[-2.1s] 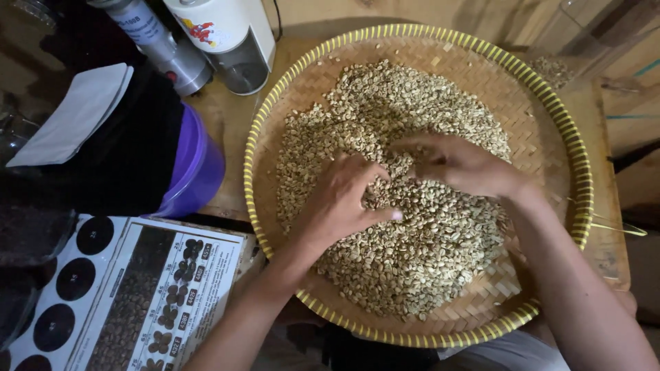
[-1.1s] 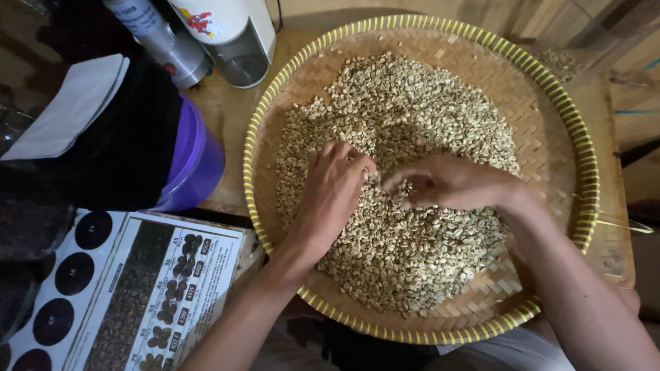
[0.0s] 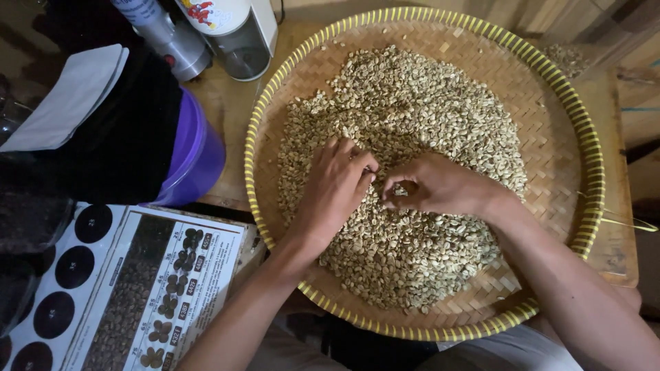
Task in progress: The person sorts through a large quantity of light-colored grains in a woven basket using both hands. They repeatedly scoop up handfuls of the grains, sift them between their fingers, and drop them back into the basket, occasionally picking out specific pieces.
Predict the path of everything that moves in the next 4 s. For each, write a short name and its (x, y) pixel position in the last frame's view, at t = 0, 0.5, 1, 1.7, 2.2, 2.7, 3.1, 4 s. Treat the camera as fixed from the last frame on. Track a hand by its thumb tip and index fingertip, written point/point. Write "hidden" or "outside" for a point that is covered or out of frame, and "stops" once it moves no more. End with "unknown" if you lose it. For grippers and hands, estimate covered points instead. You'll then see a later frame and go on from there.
left hand: (369, 174)/(371, 170) (379, 186)/(381, 181) (376, 188)/(377, 189) (377, 193)/(377, 193) (375, 193)/(376, 192) (376, 196)/(379, 193) (376, 179)/(377, 179) (377, 168)/(374, 169)
right hand: (397, 201)/(378, 189) (420, 137)/(401, 136) (413, 167)/(404, 179) (419, 160)/(407, 152) (411, 176)/(397, 162) (406, 184)/(395, 165) (406, 194)/(392, 177) (402, 179)/(389, 164)

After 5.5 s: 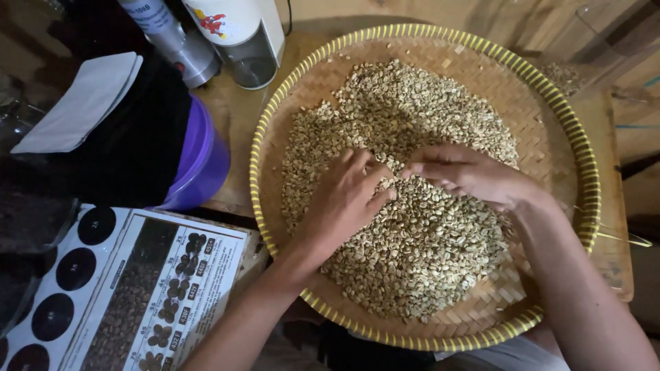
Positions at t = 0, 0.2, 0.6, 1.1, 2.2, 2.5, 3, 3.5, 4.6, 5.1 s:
left hand: (387, 188)/(383, 176) (363, 190)/(377, 180) (385, 188)/(380, 173) (384, 200)/(391, 193) (364, 182)/(378, 173) (376, 181)/(380, 174) (374, 190)/(385, 192) (378, 197)/(398, 194) (371, 186)/(384, 168) (388, 195)/(387, 192)
right hand: (425, 170)/(403, 166) (430, 179)/(407, 188) (426, 177)/(397, 168) (424, 192)/(416, 204) (417, 175)/(399, 167) (415, 166)/(401, 166) (425, 182)/(415, 200) (425, 188)/(413, 193) (439, 155)/(422, 152) (437, 179)/(427, 184)

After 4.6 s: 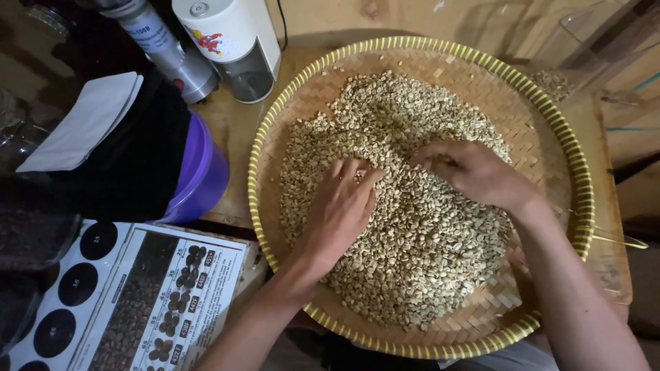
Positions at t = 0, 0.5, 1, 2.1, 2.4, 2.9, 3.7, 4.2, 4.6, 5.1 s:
small handful of coffee beans: hidden hidden hidden hidden hidden hidden (417, 194) (442, 157) (514, 119) (546, 112)
left hand: (367, 195)/(379, 177) (384, 203)/(383, 200) (366, 193)/(375, 187) (375, 200)/(380, 196) (380, 200)/(383, 199) (395, 223)/(396, 222) (393, 188)/(398, 187) (373, 175)/(388, 159) (381, 186)/(399, 167) (385, 195)/(395, 182)
right hand: (432, 164)/(415, 161) (431, 187)/(422, 192) (415, 188)/(400, 168) (414, 223)/(406, 211) (418, 213)/(411, 208) (432, 180)/(418, 162) (411, 164)/(395, 178) (443, 127)/(413, 133) (531, 83)/(521, 67) (575, 70)/(573, 46)

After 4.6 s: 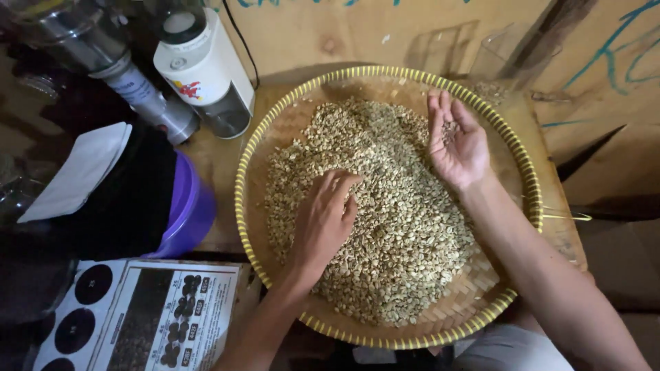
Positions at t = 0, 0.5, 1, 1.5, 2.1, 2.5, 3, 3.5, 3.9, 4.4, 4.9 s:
small handful of coffee beans: (450, 132) (473, 124) (589, 61) hidden hidden hidden hidden hidden hidden hidden hidden
left hand: (348, 198)/(360, 180) (352, 206)/(360, 194) (350, 210)/(352, 195) (352, 205)/(357, 193) (350, 207)/(353, 199) (349, 205)/(352, 195) (303, 184)/(297, 158) (264, 170)/(281, 162) (304, 167)/(330, 165) (303, 144)/(349, 141) (287, 191)/(301, 181)
right hand: (457, 103)/(447, 91) (487, 90)/(481, 72) (638, 16)/outside outside outside outside outside (357, 167)/(348, 151) (384, 146)/(388, 176) (398, 138)/(387, 152) (373, 153)/(358, 151)

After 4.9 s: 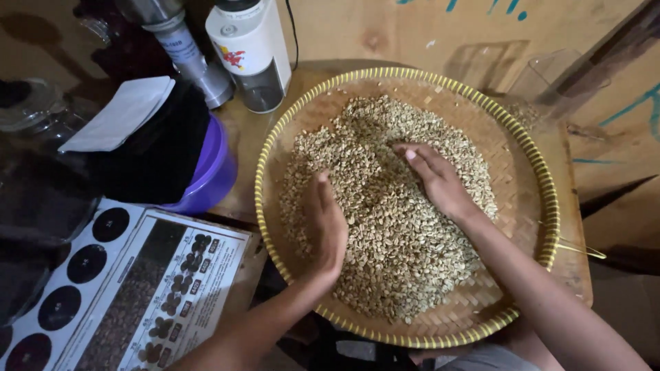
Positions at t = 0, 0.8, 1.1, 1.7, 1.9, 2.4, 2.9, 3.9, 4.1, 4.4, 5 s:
left hand: (323, 174)/(335, 168) (331, 138)/(374, 133) (316, 146)/(340, 165) (343, 159)/(352, 169) (342, 171)/(357, 173) (359, 187)/(369, 181) (362, 176)/(360, 167) (353, 190)/(365, 176) (356, 194)/(366, 180) (361, 199)/(372, 187) (362, 202)/(372, 195)
right hand: (408, 153)/(392, 149) (409, 164)/(400, 157) (371, 209)/(370, 185) (369, 190)/(359, 171) (383, 183)/(371, 168) (379, 220)/(368, 187) (364, 184)/(370, 178) (407, 172)/(411, 166) (408, 169)/(419, 172) (399, 180)/(393, 175) (389, 192)/(385, 184)

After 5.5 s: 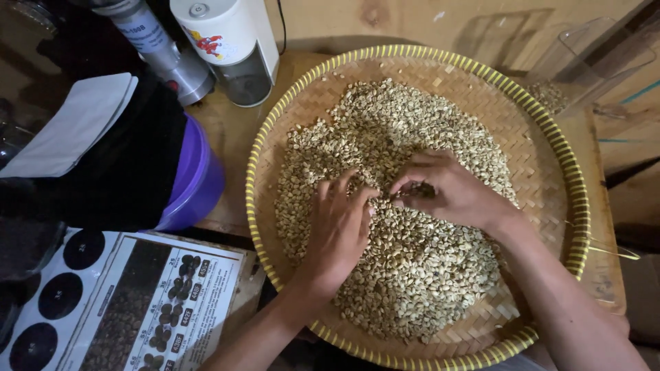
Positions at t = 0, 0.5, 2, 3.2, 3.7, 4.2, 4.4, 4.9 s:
left hand: (362, 208)/(374, 197) (349, 196)/(363, 188) (413, 247)/(399, 221) (389, 241)/(388, 235) (386, 237)/(382, 233) (399, 247)/(405, 235) (391, 228)/(395, 222) (369, 196)/(374, 185)
right hand: (398, 203)/(388, 188) (401, 189)/(392, 183) (414, 209)/(406, 194) (410, 232)/(393, 224) (405, 249)/(387, 228) (416, 193)/(413, 182) (420, 178)/(412, 172) (426, 209)/(405, 212)

